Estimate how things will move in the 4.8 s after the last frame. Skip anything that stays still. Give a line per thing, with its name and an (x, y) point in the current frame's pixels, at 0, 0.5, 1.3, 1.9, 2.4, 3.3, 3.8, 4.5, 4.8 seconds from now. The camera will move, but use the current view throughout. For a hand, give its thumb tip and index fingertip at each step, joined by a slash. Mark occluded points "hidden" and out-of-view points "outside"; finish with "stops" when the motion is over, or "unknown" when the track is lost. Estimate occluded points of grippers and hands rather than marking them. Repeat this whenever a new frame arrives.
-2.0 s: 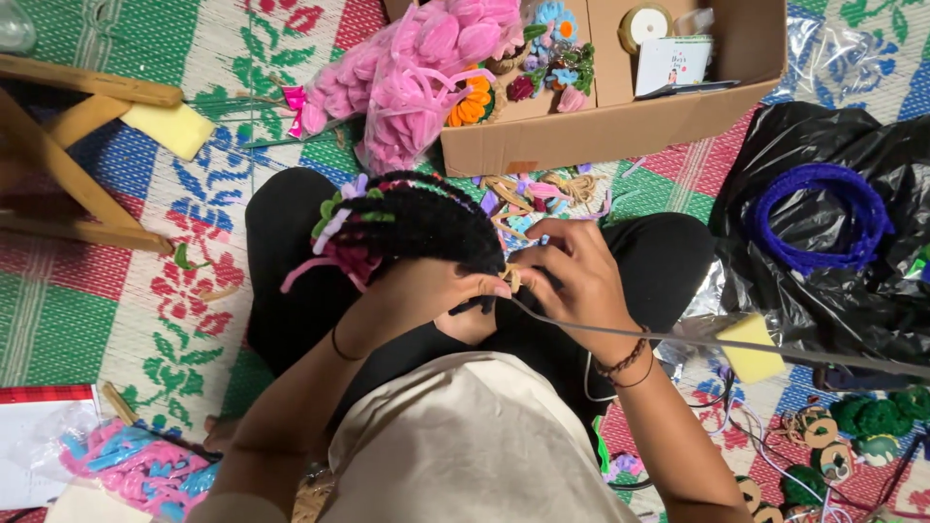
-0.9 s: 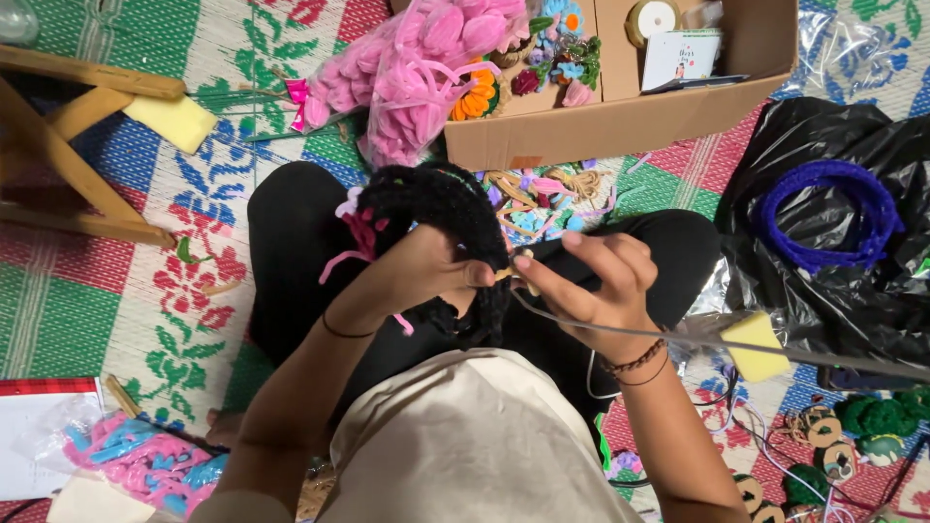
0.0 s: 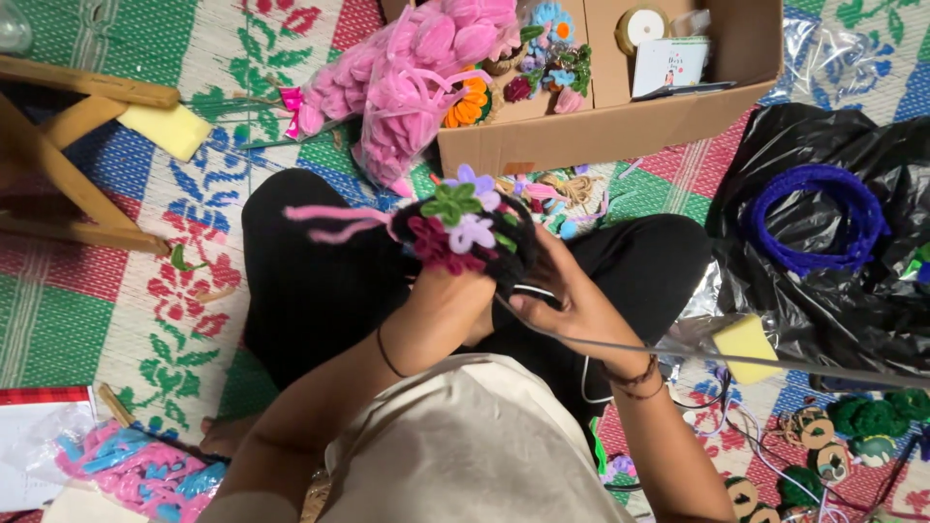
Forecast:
bunch of black headbands with flowers: (465, 237) (522, 190) (617, 54) (575, 61) (605, 29) stops
bunch of blue fuzzy headbands: (814, 219) (814, 219) (814, 219) (814, 219) (814, 219) (814, 219) (811, 211) (789, 207) (746, 209)
left hand: (486, 293)/(481, 294) (521, 278)/(540, 241) (534, 256)/(551, 230) (526, 240)/(540, 214) (526, 251)/(543, 223) (591, 262)/(612, 245) (601, 266)/(619, 249) stops
right hand: (507, 309)/(524, 220) (560, 241)/(575, 207) (676, 66)/(665, 75) (620, 78)/(619, 67) (669, 95)/(668, 84) (772, 268)/(838, 274) (767, 257)/(819, 249) (803, 262)/(818, 255) (798, 267)/(803, 259)

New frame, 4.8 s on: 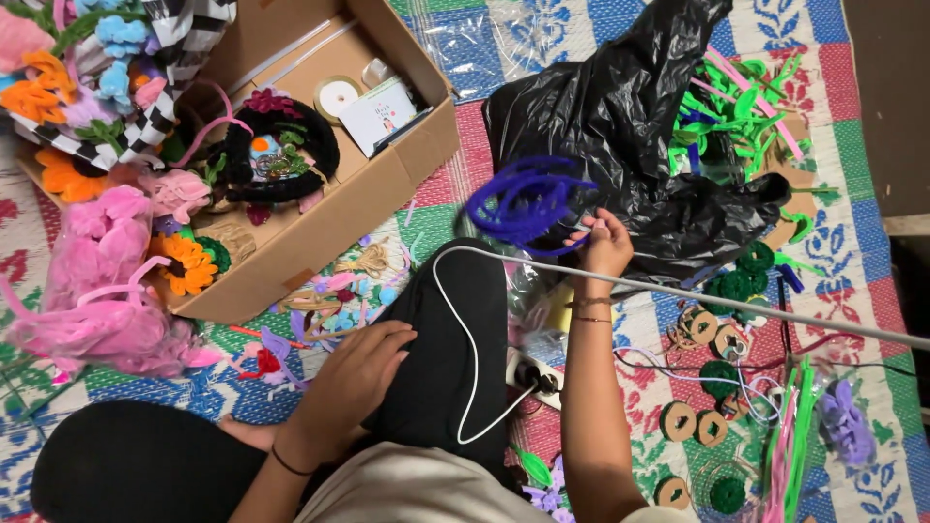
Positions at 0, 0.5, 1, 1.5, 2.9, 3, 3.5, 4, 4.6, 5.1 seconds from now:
bunch of blue fuzzy headbands: (526, 203) (504, 224) (516, 240) (509, 293) (504, 331) stops
blue fuzzy headband: hidden hidden hidden hidden (384, 408) (371, 402) (268, 388) (267, 375) (283, 362) (284, 361)
blue fuzzy headband: hidden (465, 176) (467, 200) (467, 200) (467, 200) (467, 200) (467, 200) (467, 200) (462, 199) (442, 212)
left hand: (404, 359)/(411, 334) (408, 362)/(416, 339) (411, 373)/(422, 352) (476, 415)/(485, 365) (339, 408)/(367, 406) (312, 400)/(342, 401) (295, 409)/(315, 363) (304, 407)/(320, 365) (315, 394)/(330, 361) (318, 393)/(333, 359)
right hand: (601, 221)/(602, 210) (577, 234)/(576, 226) (611, 231)/(599, 217) (574, 262)/(582, 237) (418, 358)/(408, 348) (422, 372)/(414, 342) (521, 212)/(501, 198) (517, 214)/(505, 202) (505, 211)/(499, 210) (503, 177)/(505, 177)

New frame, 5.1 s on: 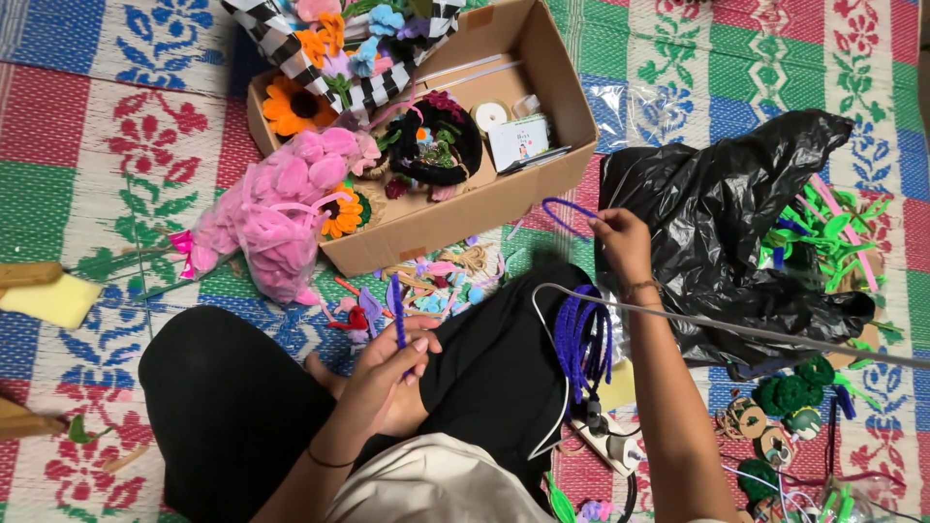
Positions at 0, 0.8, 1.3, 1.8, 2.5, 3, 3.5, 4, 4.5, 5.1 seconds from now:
bunch of blue fuzzy headbands: (583, 338) (583, 338) (583, 338) (583, 338) (585, 334) (555, 342) (535, 363) (523, 291) (512, 258) (342, 318)
blue fuzzy headband: (398, 311) (399, 327) (366, 331) (342, 330) (341, 330) (346, 324) (346, 324) (343, 315) (357, 315) hidden
blue fuzzy headband: (575, 219) (423, 341) (343, 380) (272, 386) (252, 398) (266, 390) (260, 389) (253, 385) (271, 380) hidden
left hand: (421, 346)/(435, 324) (419, 347)/(436, 311) (396, 350)/(410, 326) (381, 353)/(391, 341) (382, 357)/(397, 349) (385, 353)/(400, 343) (385, 354)/(399, 341) (387, 347)/(411, 331) (382, 341)/(402, 328) (383, 332)/(397, 303)
right hand: (594, 222)/(595, 223) (463, 354)/(473, 333) (412, 389)/(420, 369) (504, 319)/(511, 308) (557, 329)/(575, 316) (564, 306)/(564, 317) (606, 297)/(568, 299) (612, 277)/(570, 255) (617, 309)/(587, 280) (459, 333)/(452, 326)

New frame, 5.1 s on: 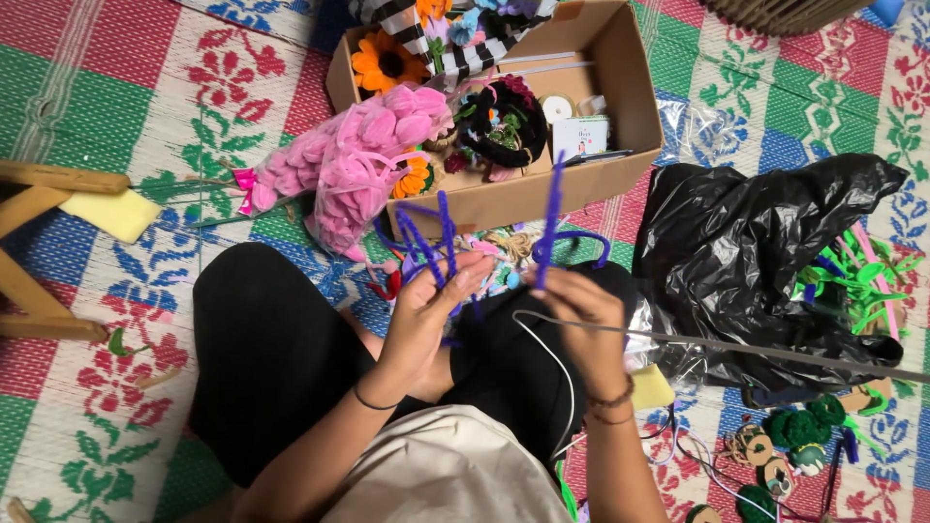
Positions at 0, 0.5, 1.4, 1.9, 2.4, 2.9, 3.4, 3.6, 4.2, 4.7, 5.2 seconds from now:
bunch of blue fuzzy headbands: (433, 254) (439, 245) (367, 236) (372, 231) (434, 254) (377, 239) (341, 225) (360, 231) (405, 248) (404, 247) (414, 258)
left hand: (467, 275)/(478, 254) (449, 265)/(465, 260) (401, 266)/(412, 262) (404, 265)/(418, 258) (441, 279)/(457, 272) (379, 262)/(397, 263) (368, 251)/(373, 248) (387, 255)/(392, 250) (437, 276)/(421, 266) (415, 269)/(422, 279) (440, 292)/(450, 285)
right hand: (532, 291)/(529, 283) (464, 305)/(459, 283) (442, 238)/(445, 238) (465, 249)/(467, 242) (503, 232)/(495, 239) (448, 256)/(452, 239) (440, 266)/(433, 257) (455, 243)/(456, 232) (467, 238)/(467, 228) (517, 251)/(526, 239) (545, 251)/(540, 243)

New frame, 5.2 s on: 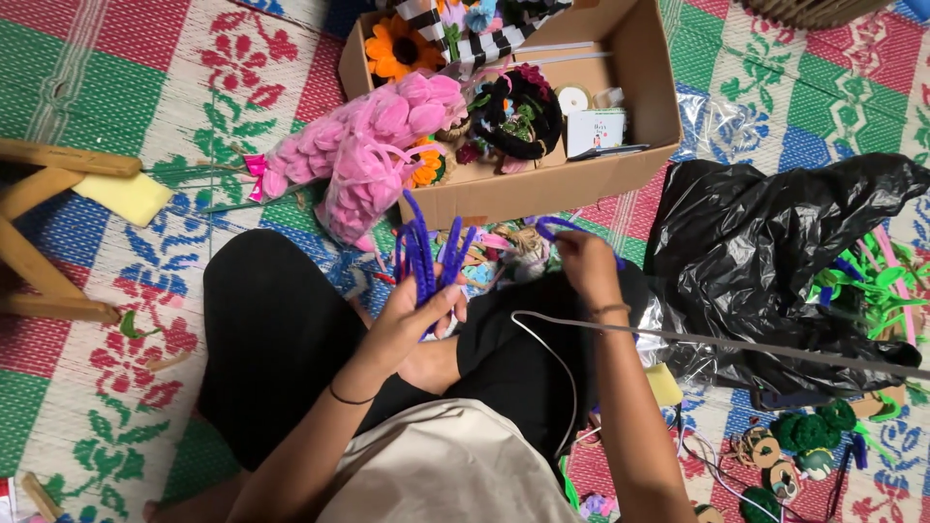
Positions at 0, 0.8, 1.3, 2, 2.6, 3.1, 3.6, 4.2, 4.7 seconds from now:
bunch of blue fuzzy headbands: (427, 259) (445, 246) (447, 248) (447, 251) (440, 249) (447, 252) (454, 270) (431, 249) (447, 249)
blue fuzzy headband: (577, 240) (486, 236) (489, 247) hidden hidden hidden hidden hidden hidden
left hand: (453, 290)/(463, 283) (467, 284)/(467, 262) (471, 273)/(472, 260) (477, 273)/(470, 269) (423, 249)/(443, 259) (430, 262)/(436, 305) (442, 260)/(484, 266) (466, 274)/(475, 272) (474, 267)/(483, 267)
right hand: (560, 247)/(555, 239) (498, 305)/(503, 286) (490, 317)/(495, 303) (488, 312)/(496, 297) (530, 288)/(542, 277) (542, 278)/(557, 278) (489, 328)/(490, 336) (623, 317)/(646, 302) (650, 338)/(650, 346)

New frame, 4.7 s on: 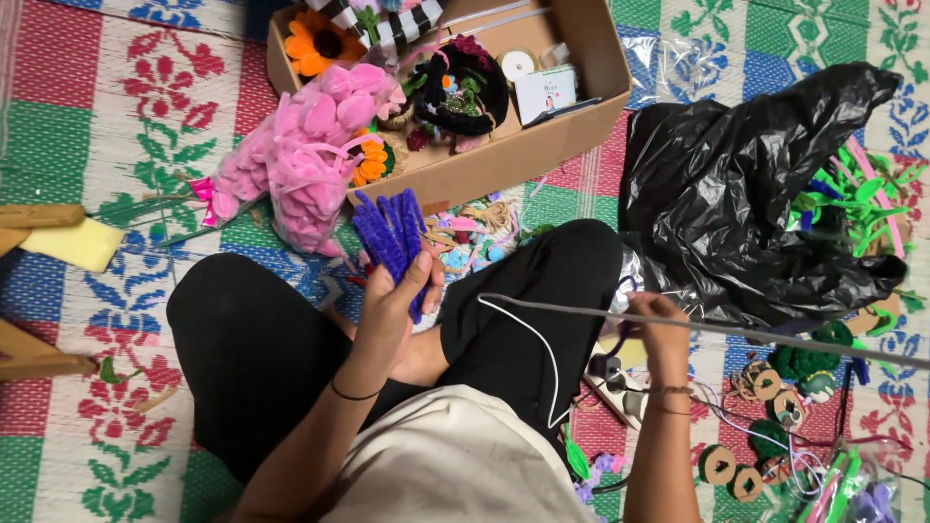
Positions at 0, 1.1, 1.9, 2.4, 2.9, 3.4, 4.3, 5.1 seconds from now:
bunch of blue fuzzy headbands: (392, 240) (402, 234) (464, 273) (444, 247) (445, 199) (399, 177) (390, 188) (355, 187)
left hand: (423, 254)/(434, 252) (447, 269)/(446, 268) (454, 263)/(437, 256) (404, 234)/(404, 244) (402, 208)/(407, 208) (343, 162)/(353, 153) (294, 154)/(325, 164) (288, 192)/(303, 198)
right hand: (632, 291)/(634, 298) (476, 287)/(467, 264) (492, 264)/(489, 237) (486, 227)/(476, 226) (490, 177)/(498, 144) (434, 205)/(488, 116) (481, 263)/(473, 245) (496, 256)/(483, 245)

